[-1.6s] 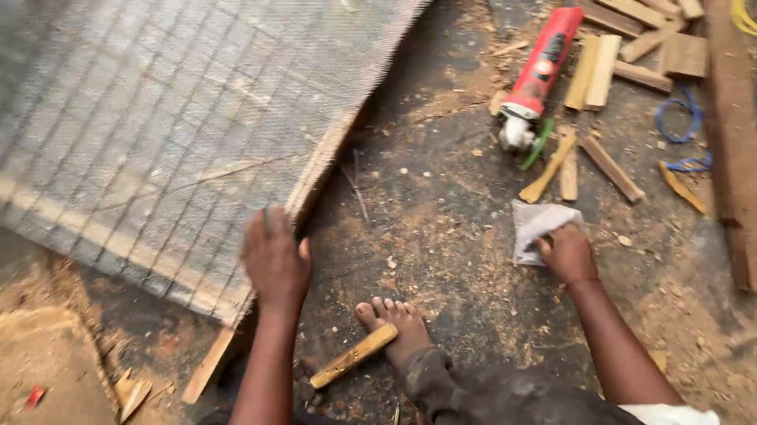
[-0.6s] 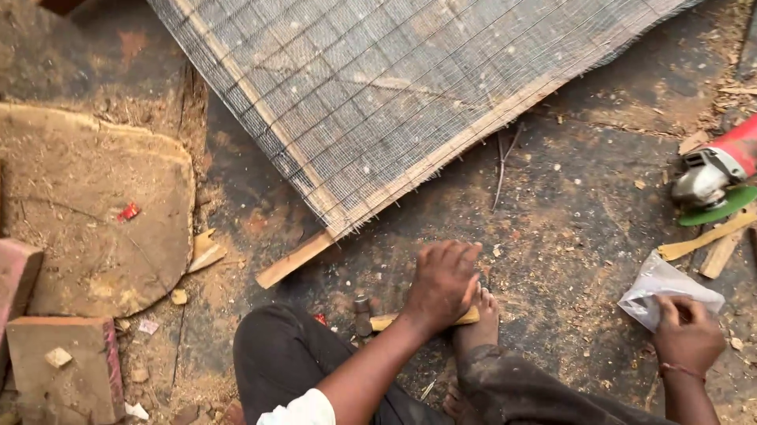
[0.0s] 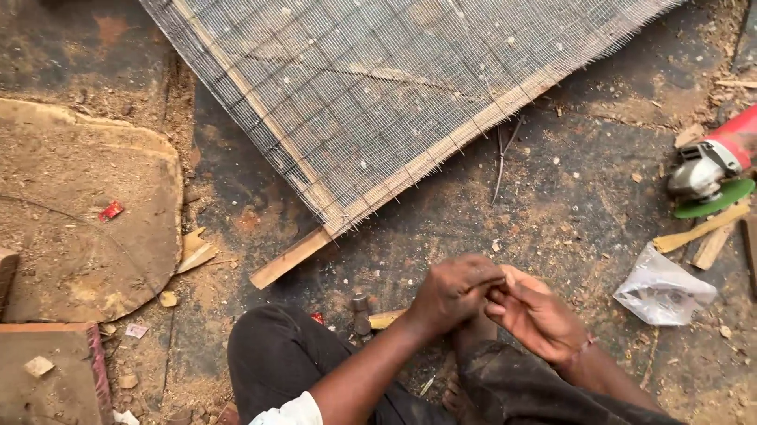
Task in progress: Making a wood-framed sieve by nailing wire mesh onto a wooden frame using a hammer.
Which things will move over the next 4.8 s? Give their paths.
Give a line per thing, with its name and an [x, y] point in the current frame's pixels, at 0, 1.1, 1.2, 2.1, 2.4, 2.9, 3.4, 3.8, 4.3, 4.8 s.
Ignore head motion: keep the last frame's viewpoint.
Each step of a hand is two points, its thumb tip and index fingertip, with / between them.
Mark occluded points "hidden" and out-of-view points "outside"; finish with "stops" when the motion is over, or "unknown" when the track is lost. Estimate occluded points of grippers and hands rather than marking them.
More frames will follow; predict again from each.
wooden-handled hammer: [388, 319] [403, 317] [408, 318] [494, 163] [481, 164] [474, 160] [483, 150] [478, 159] [477, 148] [501, 143]
small metal nail: [502, 281] [430, 152] [430, 151] [425, 152] [424, 150] [424, 150] hidden hidden hidden hidden
left hand: [498, 284]/[503, 278] [429, 152]/[430, 154] [430, 150]/[430, 152] [429, 149]/[409, 137] [426, 149]/[405, 132] [415, 156]/[405, 133] [404, 166]/[398, 143] [393, 168]/[397, 148] [387, 169]/[385, 151] [385, 172]/[384, 153]
right hand: [510, 279]/[494, 277] [430, 317]/[408, 292] [437, 334]/[419, 305] [492, 215]/[510, 154] [486, 209]/[492, 154] [482, 204]/[485, 149] [482, 202]/[483, 146] [481, 205]/[477, 155] [488, 192]/[469, 155] [497, 183]/[483, 124]

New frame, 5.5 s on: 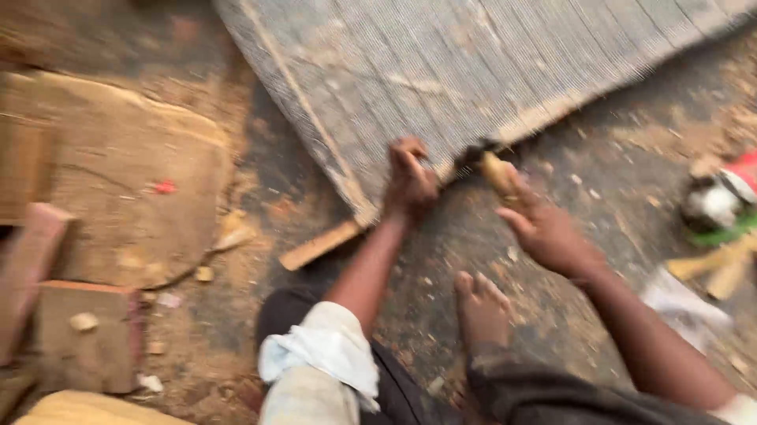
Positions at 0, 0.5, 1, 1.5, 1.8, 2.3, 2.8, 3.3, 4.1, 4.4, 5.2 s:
wood-framed wire mesh sieve: [455, 59] [455, 59] outside outside outside [469, 26] stops
wooden-handled hammer: [500, 179] [540, 250] [553, 257] [553, 257] [553, 257] [553, 257] [553, 257] [553, 257] [553, 257] [553, 257] [530, 253]
small metal nail: hidden hidden hidden hidden hidden hidden hidden hidden [571, 286] [551, 255] [521, 162]
left hand: [423, 172]/[420, 153] [420, 169]/[421, 150] [381, 235]/[328, 198] [325, 240]/[310, 211] [267, 229]/[239, 212] [365, 268]/[354, 240] [472, 250]/[476, 221] [460, 256]/[460, 229] [570, 299]/[582, 291] [546, 257]/[558, 253] [520, 163]/[521, 161]
right hand: [507, 211]/[512, 158] [543, 256]/[551, 260] [589, 119]/[596, 66] [575, 107]/[579, 90] [520, 162]/[526, 144] [584, 221]/[607, 203] [650, 313]/[654, 307] [648, 307]/[653, 307] [572, 291]/[551, 280] [549, 271]/[535, 258] [525, 286]/[537, 268]

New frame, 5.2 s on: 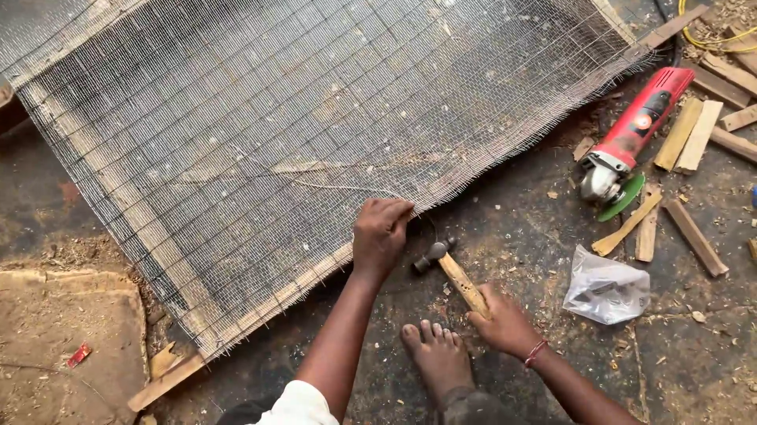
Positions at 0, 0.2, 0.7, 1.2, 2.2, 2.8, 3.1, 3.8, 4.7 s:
wooden-handled hammer: [461, 283] [468, 285] [454, 230] [450, 224] [459, 221] [473, 211] [449, 234] [502, 216] [494, 303]
left hand: [409, 211]/[410, 209] [412, 210]/[413, 207] [410, 209]/[390, 195] [402, 210]/[381, 186] [396, 216]/[384, 194] [389, 220]/[381, 196] [386, 218]/[378, 196] [388, 211]/[378, 199] [393, 214]/[382, 201]
right hand: [473, 315]/[481, 292] [474, 321]/[480, 294] [468, 267]/[471, 215] [474, 260]/[472, 208] [472, 260]/[465, 213] [480, 256]/[486, 201] [478, 253]/[445, 213] [486, 253]/[499, 211] [507, 329]/[511, 306]

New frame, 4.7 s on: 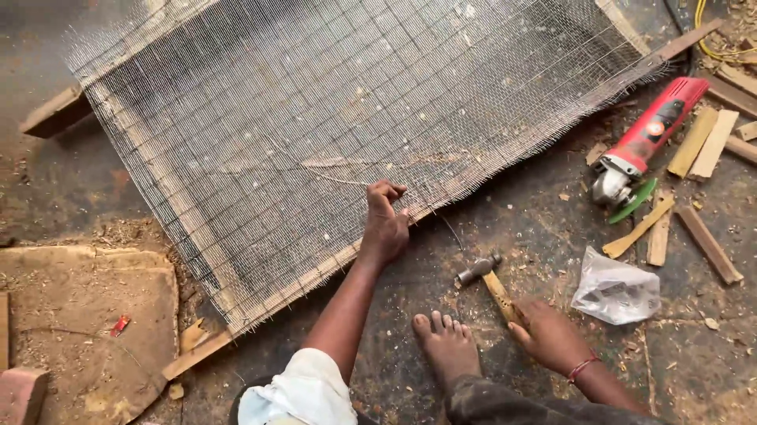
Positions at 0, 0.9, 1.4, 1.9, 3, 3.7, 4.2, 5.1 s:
left hand: [405, 209]/[395, 196] [405, 209]/[398, 194] [402, 215]/[392, 197] [402, 216]/[397, 196] [409, 211]/[398, 194] [428, 213]/[408, 190] [426, 212]/[408, 189] [498, 262]/[490, 240]
right hand: [512, 326]/[518, 305] [510, 322]/[521, 300] [527, 172]/[549, 113] [493, 237]/[517, 186] [498, 282]/[521, 261] [633, 297]/[630, 295] [617, 295]/[620, 293] [545, 261]/[543, 255]

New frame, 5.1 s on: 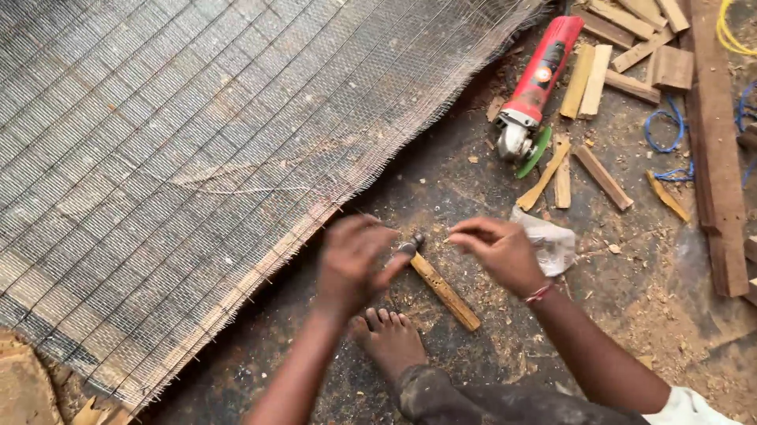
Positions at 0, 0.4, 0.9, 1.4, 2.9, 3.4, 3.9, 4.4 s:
wooden-handled hammer: [439, 286] [439, 286] [435, 278] [435, 277] [543, 105] [537, 101] [474, 96] [446, 115]
small metal nail: [447, 237] [428, 237] [414, 96] [416, 109] hidden hidden hidden hidden
left hand: [406, 257]/[393, 236] [424, 240]/[423, 230] [407, 101]/[414, 98] [415, 107]/[417, 104] [377, 128]/[379, 95] [372, 132]/[374, 98] [392, 124]/[379, 80] [399, 125]/[310, 74]
right hand: [457, 238]/[455, 231] [434, 240]/[430, 232] [447, 291]/[457, 262] [445, 303]/[449, 281] [507, 149]/[507, 124] [504, 150]/[539, 96] [473, 152]/[490, 80] [460, 162]/[451, 99]

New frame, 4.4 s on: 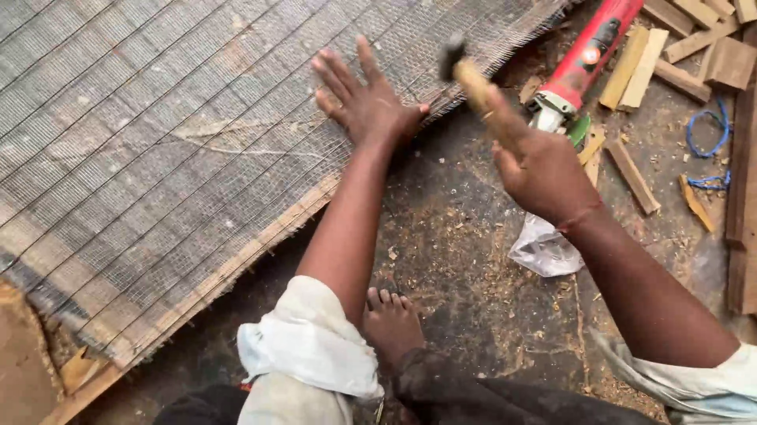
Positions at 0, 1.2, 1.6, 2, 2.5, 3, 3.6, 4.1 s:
wood-framed wire mesh sieve: [225, 94] [225, 94] [225, 94] [225, 94] [225, 72] [228, 68] [283, 66] [336, 68]
wooden-handled hammer: [485, 100] [521, 99] [496, 223] [477, 264] stops
left hand: [429, 105]/[339, 38] [434, 115]/[368, 47] [430, 116]/[362, 49] [329, 256]/[268, 202] [194, 300]/[200, 262] [194, 309]/[215, 272] [211, 324]/[225, 297] [234, 311]/[242, 285]
right hand: [493, 153]/[495, 83] [512, 151]/[520, 124] [502, 251]/[497, 242] [503, 107]/[517, 33] [491, 81]/[495, 46] [499, 89]/[512, 69] [524, 148]/[535, 132] [567, 166]/[579, 149]

